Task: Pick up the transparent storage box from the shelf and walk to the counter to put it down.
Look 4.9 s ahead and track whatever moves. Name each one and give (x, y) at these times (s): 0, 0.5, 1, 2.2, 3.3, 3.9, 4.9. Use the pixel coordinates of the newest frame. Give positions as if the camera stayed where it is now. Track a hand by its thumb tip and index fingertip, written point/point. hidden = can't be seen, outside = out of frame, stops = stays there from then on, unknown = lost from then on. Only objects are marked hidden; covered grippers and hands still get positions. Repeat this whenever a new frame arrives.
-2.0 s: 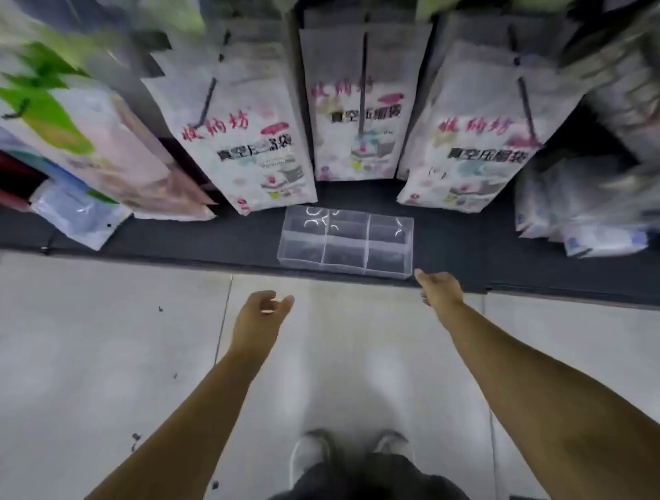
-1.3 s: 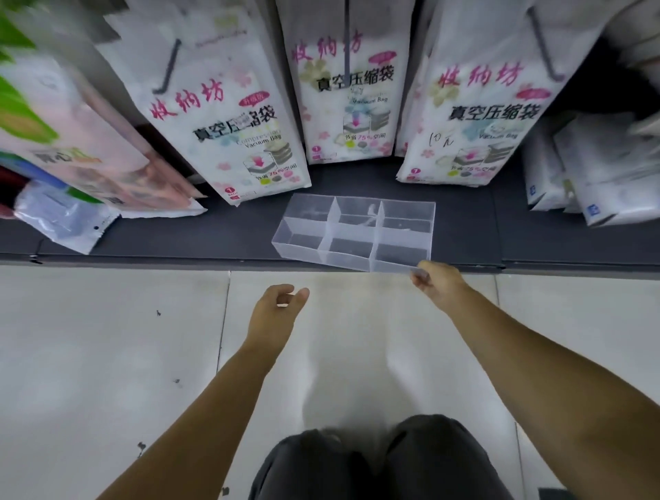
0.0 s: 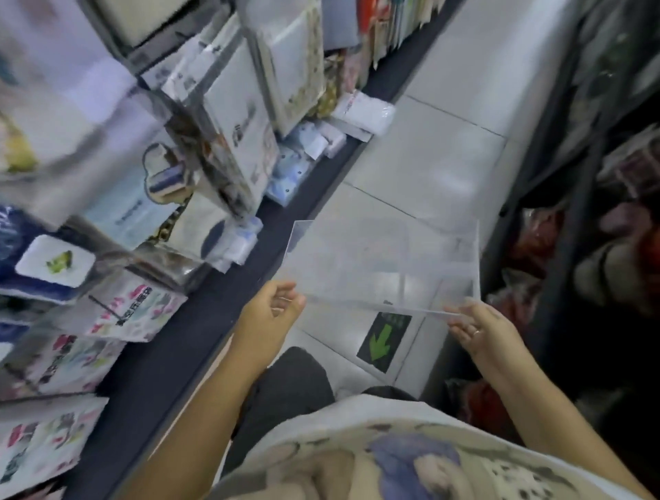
transparent compartment storage box: (382, 266) (453, 89) outside outside outside outside outside
left hand: (302, 298)/(299, 284) (341, 111)/(340, 106) outside outside outside outside outside
right hand: (459, 300)/(456, 303) (496, 155)/(492, 156) (569, 49)/(566, 52) outside outside outside outside

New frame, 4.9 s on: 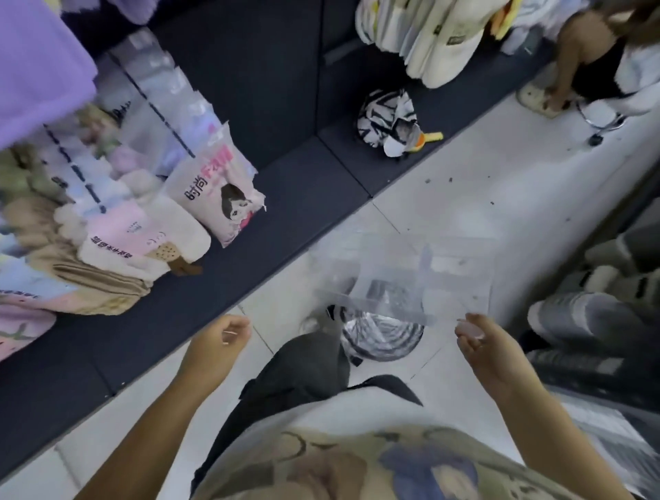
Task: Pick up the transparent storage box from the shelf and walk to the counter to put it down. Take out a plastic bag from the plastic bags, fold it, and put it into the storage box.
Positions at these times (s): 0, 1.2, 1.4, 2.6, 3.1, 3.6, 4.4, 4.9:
transparent compartment storage box: (402, 278) (310, 189) (306, 195) (295, 177) stops
clear plastic bag: hidden hidden hidden hidden (338, 239) (343, 216) (335, 216) (342, 222)
left hand: (248, 326)/(252, 323) (307, 237)/(300, 238) (306, 238)/(297, 236) (323, 239)/(307, 229) (321, 226)/(316, 228) (330, 214)/(329, 214) (320, 224)/(305, 224) (340, 206)/(323, 194)
right hand: (465, 315)/(460, 316) (341, 176)/(343, 179) (341, 181)/(342, 186) (311, 199)/(310, 192) (334, 223)/(339, 224) (342, 185)/(344, 190) (348, 189)/(348, 202) (336, 210)/(343, 211)

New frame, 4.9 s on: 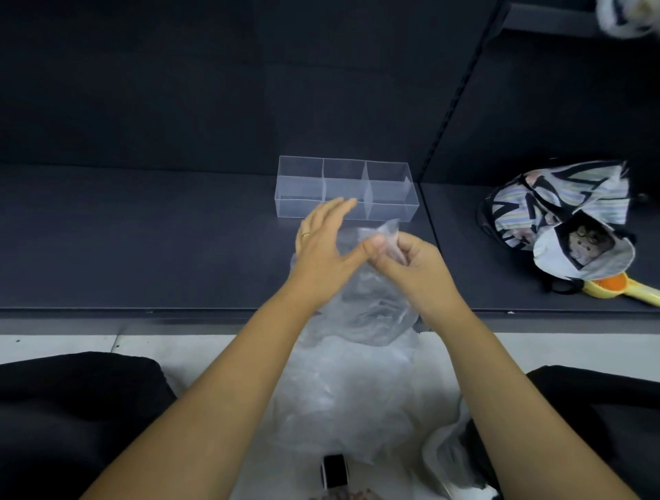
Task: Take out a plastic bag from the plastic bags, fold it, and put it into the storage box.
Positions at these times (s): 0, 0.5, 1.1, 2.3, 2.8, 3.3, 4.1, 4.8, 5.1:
clear plastic bag: (366, 289) (345, 248) (378, 269) (319, 263) (317, 263) (300, 253) (299, 264) stops
left hand: (381, 237)/(362, 203) (294, 189)/(298, 187) (361, 262)/(349, 240) (271, 212)/(271, 218) (258, 228)/(260, 236) (285, 269)/(288, 279) (269, 296)/(266, 303) (258, 297)/(259, 302) (258, 297)/(259, 303)
right hand: (366, 245)/(384, 268) (373, 275)/(401, 276) (415, 191)/(408, 209) (378, 290)/(388, 300) (410, 241)/(413, 235) (346, 312)/(339, 279) (383, 296)/(383, 276) (385, 275)/(380, 291) (361, 291)/(364, 292)

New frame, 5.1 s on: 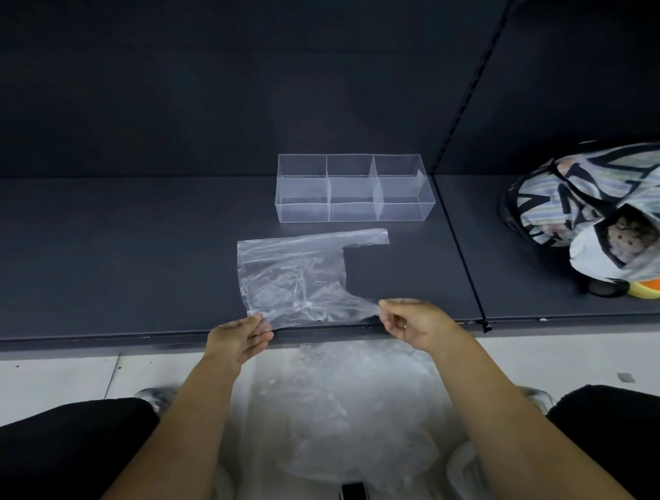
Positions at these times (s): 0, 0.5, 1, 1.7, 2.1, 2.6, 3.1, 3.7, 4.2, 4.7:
clear plastic bag: (304, 279) (323, 283) (320, 282) (324, 276) (327, 287) (315, 286) (317, 272) (320, 269) (307, 271) (315, 271)
left hand: (263, 315)/(265, 321) (273, 322)/(271, 329) (292, 273)/(286, 256) (312, 301)/(297, 272) (296, 340)/(280, 301) (280, 318)/(279, 322) (259, 261)/(253, 265) (261, 257)/(263, 247) (289, 288)/(274, 256) (316, 305)/(307, 273)
right hand: (376, 305)/(380, 305) (435, 295)/(432, 309) (334, 278)/(332, 259) (314, 295)/(321, 267) (414, 296)/(433, 273) (363, 324)/(360, 324) (398, 259)/(399, 265) (396, 244)/(408, 252) (316, 274)/(324, 246) (360, 297)/(359, 293)

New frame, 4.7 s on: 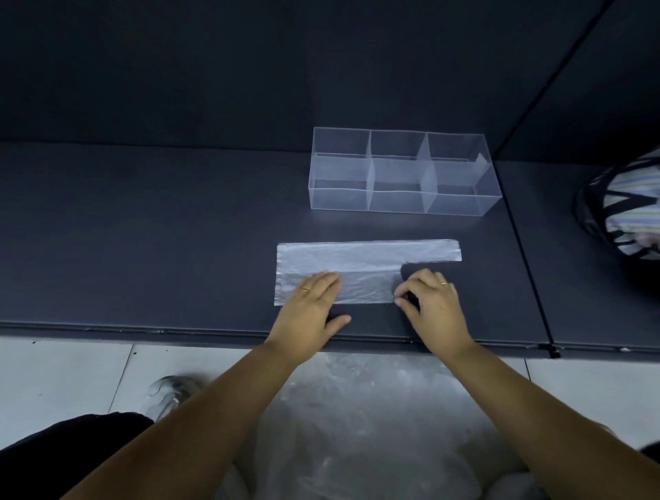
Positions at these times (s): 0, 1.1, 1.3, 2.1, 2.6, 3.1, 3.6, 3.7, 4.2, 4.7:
clear plastic bag: (351, 270) (374, 281) (372, 281) (386, 279) (390, 282) (393, 317) (362, 289) (363, 295) (368, 306) (359, 304)
left hand: (349, 311)/(340, 272) (302, 282)/(301, 292) (300, 279)/(297, 272) (364, 318)/(340, 273) (362, 318)/(341, 275) (456, 336)/(462, 304) (366, 270)/(378, 267) (354, 272)/(360, 271) (363, 288)/(360, 267) (379, 314)/(381, 344)
right hand: (400, 304)/(400, 300) (416, 273)/(418, 279) (416, 269)/(415, 280) (443, 285)/(456, 253) (467, 274)/(474, 274) (479, 310)/(469, 318) (389, 297)/(385, 300) (391, 310)/(388, 306) (395, 318)/(392, 307) (417, 322)/(401, 276)

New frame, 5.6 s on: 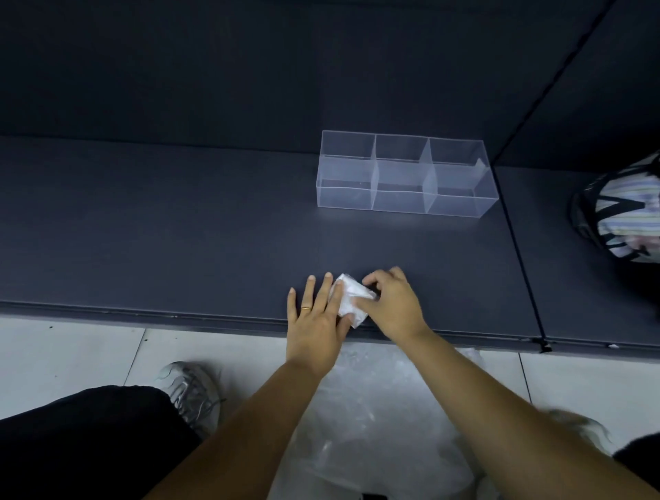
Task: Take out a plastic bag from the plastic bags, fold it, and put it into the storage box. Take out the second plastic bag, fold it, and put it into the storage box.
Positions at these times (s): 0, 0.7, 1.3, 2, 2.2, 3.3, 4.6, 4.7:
clear plastic bag: (352, 298) (351, 297) (438, 211) (456, 198) (464, 198) stops
clear plastic bag: hidden hidden hidden hidden hidden (455, 303) (426, 308) (446, 305)
left hand: (346, 309)/(336, 276) (352, 310)/(331, 280) (422, 208)/(417, 194) (414, 211)/(403, 181) (398, 238)/(383, 206) (449, 322)/(426, 280) (395, 270)/(361, 236) (457, 321)/(440, 294)
right hand: (356, 302)/(363, 288) (367, 301)/(372, 290) (450, 208)/(451, 216) (473, 190)/(490, 181) (486, 182)/(498, 181) (482, 267)/(496, 305) (496, 262)/(494, 271) (499, 248)/(490, 248)

